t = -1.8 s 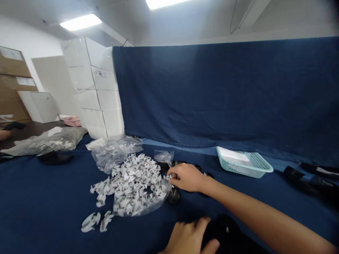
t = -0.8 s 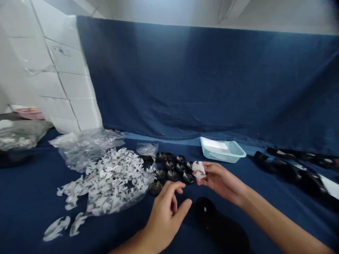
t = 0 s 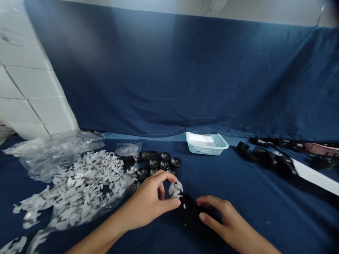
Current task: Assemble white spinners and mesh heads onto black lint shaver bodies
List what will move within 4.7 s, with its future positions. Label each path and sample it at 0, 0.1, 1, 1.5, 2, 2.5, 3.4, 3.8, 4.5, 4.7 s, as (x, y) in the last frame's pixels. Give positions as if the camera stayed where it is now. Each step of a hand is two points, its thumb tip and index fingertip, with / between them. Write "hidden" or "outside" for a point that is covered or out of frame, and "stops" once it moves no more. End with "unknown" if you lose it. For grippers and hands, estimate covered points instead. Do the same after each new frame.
black lint shaver body: (195, 219) (194, 218) (190, 221) (190, 222) (190, 223) (190, 221) (189, 220) (188, 222) (188, 226) (191, 223)
white plastic spinner: (176, 189) (180, 194) (198, 198) (199, 202) (200, 201) (200, 198) (198, 196) (196, 197) (205, 200) (209, 205)
left hand: (179, 201)/(178, 185) (181, 205)/(183, 188) (196, 205)/(205, 199) (197, 196)/(205, 201) (199, 191)/(200, 199) (199, 188)/(201, 198) (197, 179)/(206, 185) (197, 216)/(200, 182) (202, 229)/(202, 182) (207, 230)/(208, 185)
right hand: (201, 215)/(195, 204) (201, 210)/(195, 201) (195, 219)/(196, 183) (196, 221)/(196, 185) (195, 220)/(195, 186) (195, 220)/(194, 185) (200, 220)/(202, 182) (204, 201)/(196, 194) (224, 212)/(207, 210) (223, 215)/(213, 218)

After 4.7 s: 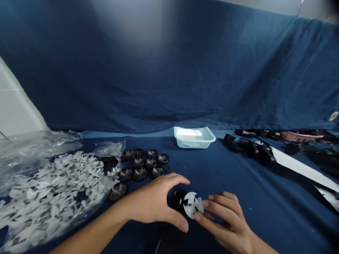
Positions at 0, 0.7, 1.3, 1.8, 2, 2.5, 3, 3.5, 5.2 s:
black lint shaver body: (173, 228) (187, 204) stops
white plastic spinner: (193, 205) (197, 200) (196, 197) (196, 198) (196, 198) (208, 207) (211, 213) (211, 213) (209, 209)
left hand: (190, 235)/(192, 184) (195, 202)/(196, 195) (194, 201)/(198, 194) (196, 204)/(199, 196) (196, 203)/(199, 196) (191, 209)/(206, 215) (194, 209)/(192, 234) (195, 211)/(193, 235) (194, 210)/(197, 218)
right hand: (208, 213)/(197, 219) (204, 210)/(204, 189) (200, 204)/(195, 199) (200, 205)/(195, 201) (200, 206)/(197, 203) (220, 212)/(217, 214) (226, 217)/(222, 224) (223, 215)/(223, 218) (219, 212)/(211, 207)

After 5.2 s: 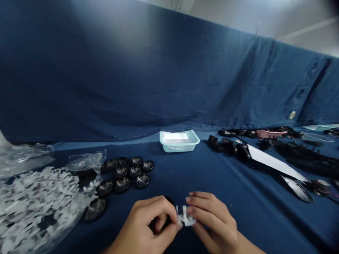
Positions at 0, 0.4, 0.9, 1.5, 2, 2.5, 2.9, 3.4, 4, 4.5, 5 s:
white plastic spinner: (185, 217) (206, 174) (237, 158) (235, 165) stops
white plastic spinner: hidden hidden hidden hidden hidden hidden hidden (118, 186) (165, 195) (162, 194) (183, 190)
left hand: (174, 219)/(176, 227) (171, 210)/(171, 207) unknown
right hand: (197, 218)/(189, 214) (210, 177)/(208, 176) (236, 161)/(236, 159) (220, 175)/(219, 175) outside/(139, 230) outside/(140, 234) outside/(141, 231) (158, 251)/(147, 220) (173, 207)/(168, 173) (175, 209)/(165, 170) (199, 197)/(181, 171)

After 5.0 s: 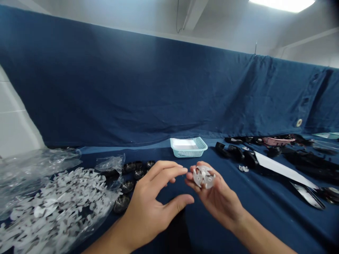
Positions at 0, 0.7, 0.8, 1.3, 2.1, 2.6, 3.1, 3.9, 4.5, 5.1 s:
black lint shaver body: (178, 230) (178, 234) (179, 234) (178, 235) (178, 236) (178, 237) (180, 241) (181, 237) (181, 237) (179, 239)
white plastic spinner: (203, 178) (177, 203) (176, 203) (174, 207) (177, 209) (175, 208) (176, 212) stops
left hand: (190, 195)/(190, 174) (177, 221)/(170, 192) (176, 221)/(169, 192) (176, 224)/(169, 192) (178, 226)/(169, 193) (178, 227)/(170, 194) (181, 228)/(172, 196) (181, 229)/(170, 194) (180, 230)/(171, 194) (181, 238)/(172, 198)
right hand: (215, 181)/(200, 165) (182, 216)/(169, 202) (181, 217)/(168, 201) (176, 224)/(166, 207) (178, 205)/(174, 207) (177, 207)/(179, 207) (176, 204)/(178, 206) (179, 208)/(177, 214) (169, 185)/(184, 208) (153, 190)/(152, 175)

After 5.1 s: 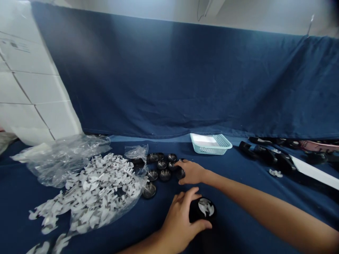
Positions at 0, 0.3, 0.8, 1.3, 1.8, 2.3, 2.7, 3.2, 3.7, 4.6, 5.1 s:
black lint shaver body: (209, 230) (209, 230) (209, 229) (210, 229) (210, 233) (208, 233) (208, 230) (206, 219) (208, 221) (219, 211) (219, 218)
round black mesh head: (180, 174) (198, 172) (207, 201) (207, 203) (207, 206) (207, 205) (206, 206) (205, 204) (206, 207) (206, 199) (202, 208)
left hand: (211, 230)/(199, 190) (210, 227)/(196, 187) (211, 228)/(196, 185) (209, 224)/(204, 190) (207, 225)/(203, 193) (205, 220)/(203, 193) (204, 223)/(198, 189) (206, 224)/(195, 187) (209, 226)/(196, 187) (210, 216)/(201, 190) (207, 203)/(198, 185)
right hand: (177, 180)/(175, 165) (197, 181)/(197, 165) (210, 216)/(216, 200) (211, 219)/(207, 193) (212, 217)/(207, 197) (211, 222)/(207, 189) (222, 202)/(215, 185) (229, 192)/(215, 185) (226, 199)/(212, 190) (223, 216)/(213, 189) (220, 224)/(213, 196)

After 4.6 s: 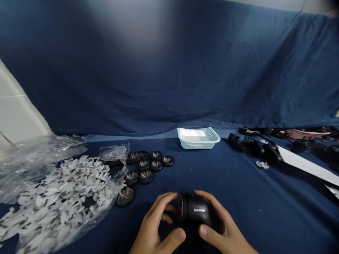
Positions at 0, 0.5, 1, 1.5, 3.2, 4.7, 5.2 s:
black lint shaver body: (197, 223) (198, 229) (200, 222) (197, 222) outside (188, 214) (190, 209)
round black mesh head: (183, 210) (178, 220) (182, 216) (179, 219) outside hidden hidden
left hand: (184, 233)/(179, 198) (182, 217)/(178, 191) (187, 230)/(181, 194) (184, 209)/(184, 206) outside/(199, 234) (169, 218)/(174, 189) (173, 221)/(175, 190)
right hand: (201, 230)/(194, 195) (198, 239)/(194, 202) (197, 228)/(195, 199) (197, 224)/(194, 200) (198, 248)/(180, 248) (205, 228)/(192, 196) (199, 223)/(195, 189)

